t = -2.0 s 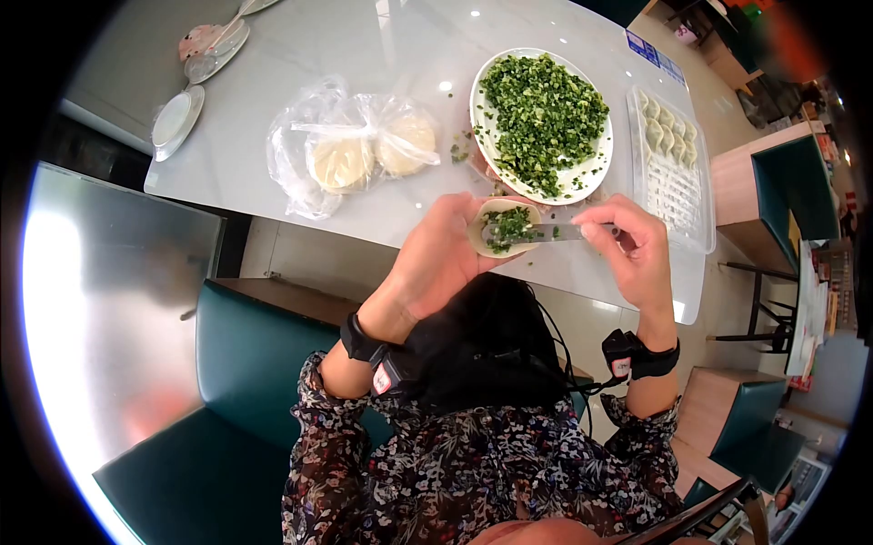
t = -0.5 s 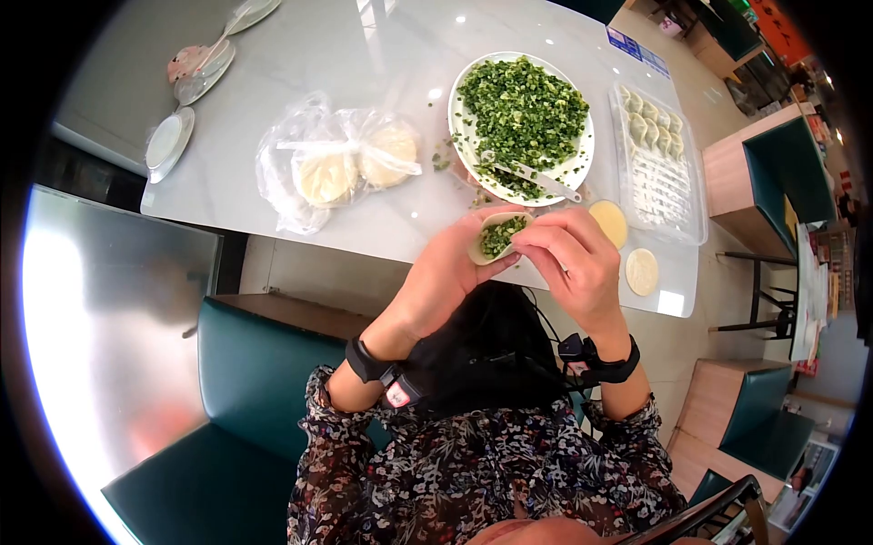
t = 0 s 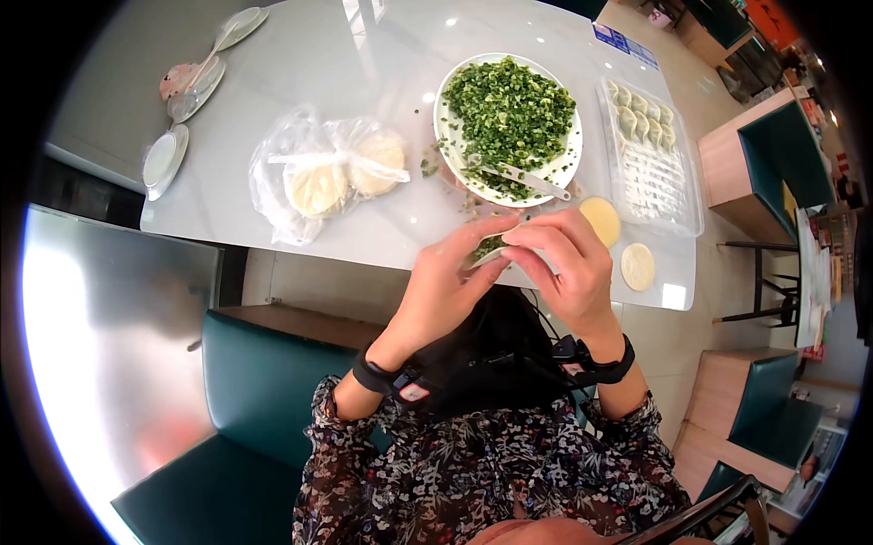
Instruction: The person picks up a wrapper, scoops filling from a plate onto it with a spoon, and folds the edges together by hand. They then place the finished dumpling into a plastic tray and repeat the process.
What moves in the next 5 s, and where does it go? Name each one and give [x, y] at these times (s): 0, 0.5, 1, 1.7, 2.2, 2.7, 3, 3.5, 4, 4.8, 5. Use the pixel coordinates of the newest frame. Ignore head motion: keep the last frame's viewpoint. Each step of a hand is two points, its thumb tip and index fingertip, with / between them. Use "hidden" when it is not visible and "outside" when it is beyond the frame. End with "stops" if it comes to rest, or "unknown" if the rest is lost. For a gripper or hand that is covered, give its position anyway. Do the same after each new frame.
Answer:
chive-filled dumpling: [488, 249] [495, 243] [498, 250] [500, 258] [504, 263] [504, 261] [506, 262] [510, 258] [510, 258] [524, 259] [518, 264]
left hand: [502, 260]/[512, 216] [499, 253]/[505, 212] [506, 261]/[512, 221] [514, 267]/[529, 227] [513, 270]/[528, 224] [512, 270]/[523, 210] [525, 268]/[527, 202] [518, 269]/[528, 233] [522, 269]/[530, 239] [522, 269]/[525, 239] [522, 272]/[521, 251]
right hand: [512, 246]/[519, 235] [529, 251]/[537, 224] [537, 245]/[543, 238] [536, 251]/[540, 242] [536, 259]/[538, 244] [534, 255]/[537, 244] [537, 255]/[538, 248] [534, 256]/[532, 239] [533, 252]/[535, 241] [527, 261]/[524, 230] [519, 265]/[512, 245]

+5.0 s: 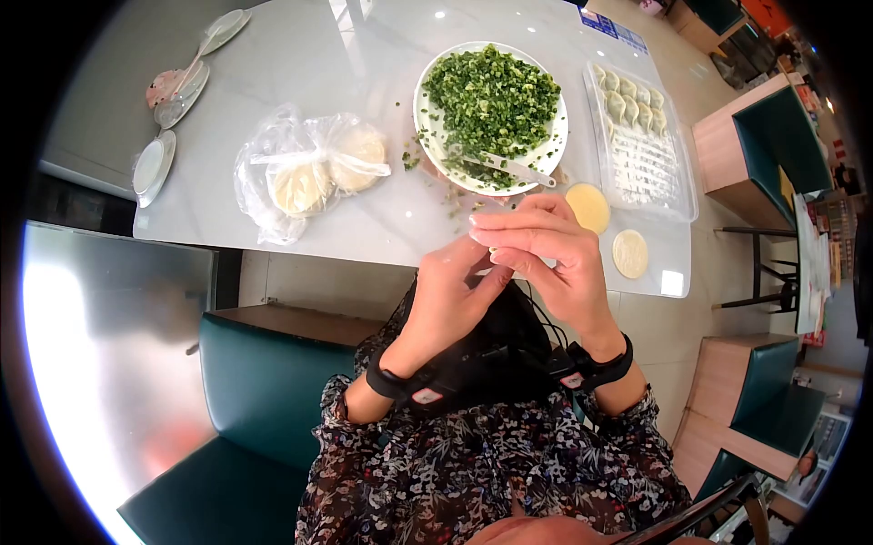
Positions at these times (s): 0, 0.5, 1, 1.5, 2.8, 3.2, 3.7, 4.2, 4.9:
chive-filled dumpling: [496, 253] [507, 238] [490, 234] [493, 242] [531, 243] [526, 258] [529, 276] [532, 284] [528, 288]
left hand: [503, 262]/[502, 240] [516, 254]/[519, 219] [491, 242]/[490, 202] [501, 251]/[499, 209] [513, 216]/[550, 214] [512, 221]/[550, 244] [507, 231]/[535, 266] [522, 263]/[523, 254] [505, 242]/[529, 253]
right hand: [497, 254]/[487, 234] [527, 221]/[520, 190] [530, 237]/[533, 222] [527, 243]/[535, 227] [561, 225]/[558, 206] [543, 221]/[499, 209] [533, 229]/[495, 237] [549, 235]/[506, 241] [550, 248]/[516, 246]

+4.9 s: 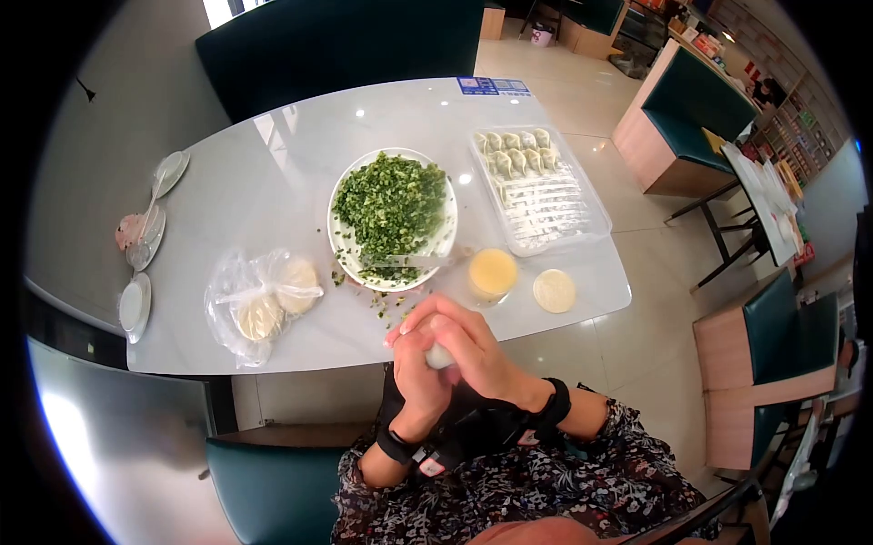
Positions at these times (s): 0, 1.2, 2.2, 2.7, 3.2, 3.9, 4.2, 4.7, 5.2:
chive-filled dumpling: [439, 356] [517, 269] [511, 190] stops
round dumpling wrapper: [554, 290] [554, 290] [554, 290] [540, 302] [560, 296] [570, 293] [573, 281] [612, 265] [578, 296]
left hand: [410, 326]/[433, 328] [495, 313]/[485, 254] [444, 315]/[445, 293] [427, 355]/[423, 334] [475, 352]/[465, 324] [501, 317]/[508, 316] [503, 323]/[507, 304] [501, 319]/[508, 301] [551, 308]/[539, 285]
right hand: [437, 321]/[411, 328] [525, 258]/[529, 252] [584, 199]/[586, 202] [551, 311]/[559, 283] [564, 312]/[568, 290] [584, 296]/[586, 292] [600, 278]/[596, 279] [640, 266]/[627, 262] [627, 290]/[611, 288]

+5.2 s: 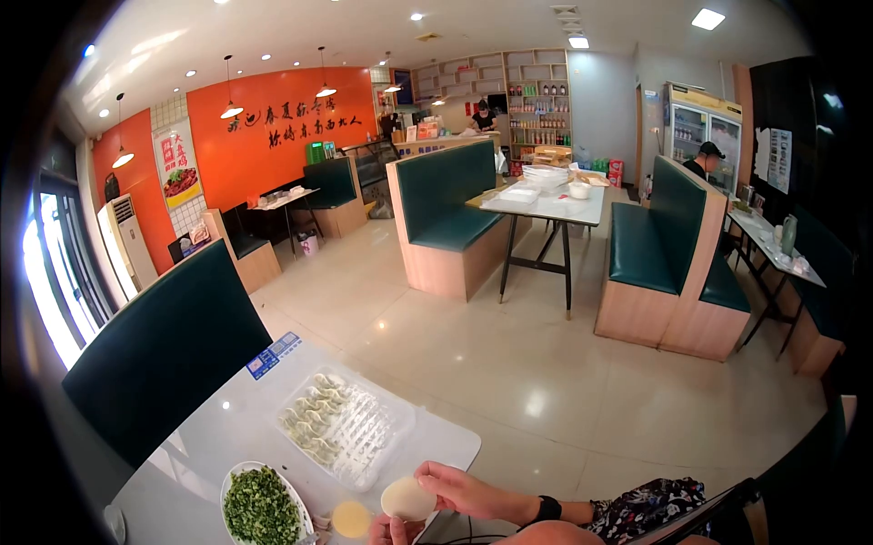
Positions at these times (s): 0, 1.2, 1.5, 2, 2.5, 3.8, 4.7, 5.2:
round dumpling wrapper: [408, 499] [437, 534] outside outside outside outside outside outside
left hand: [403, 518]/[387, 506] [404, 538]/[414, 541] [384, 534]/[394, 530] outside outside outside outside outside
right hand: [423, 475]/[413, 482] [451, 507]/[437, 520] [436, 503]/[412, 506] [399, 509]/[397, 516] [347, 541]/[334, 536] [345, 522]/[336, 528] outside outside/[277, 544]

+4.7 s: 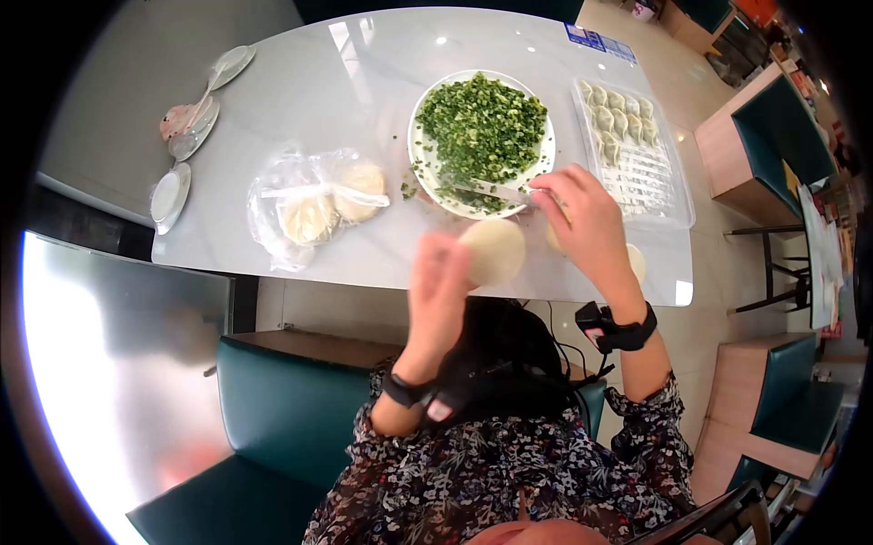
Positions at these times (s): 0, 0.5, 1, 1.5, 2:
flat metal filling spoon: [494, 191] [511, 166] [494, 186] [477, 205] [488, 214]
round dumpling wrapper: [491, 252] [399, 242] [420, 214] [426, 207] [428, 213]
left hand: [460, 247]/[460, 252] [360, 241]/[387, 216] [399, 214]/[414, 185] [407, 202]/[416, 171] [405, 210]/[420, 174]
right hand: [539, 191]/[543, 186] [523, 163]/[525, 162] [506, 184]/[506, 181] [492, 215]/[493, 205] [516, 218]/[512, 209]

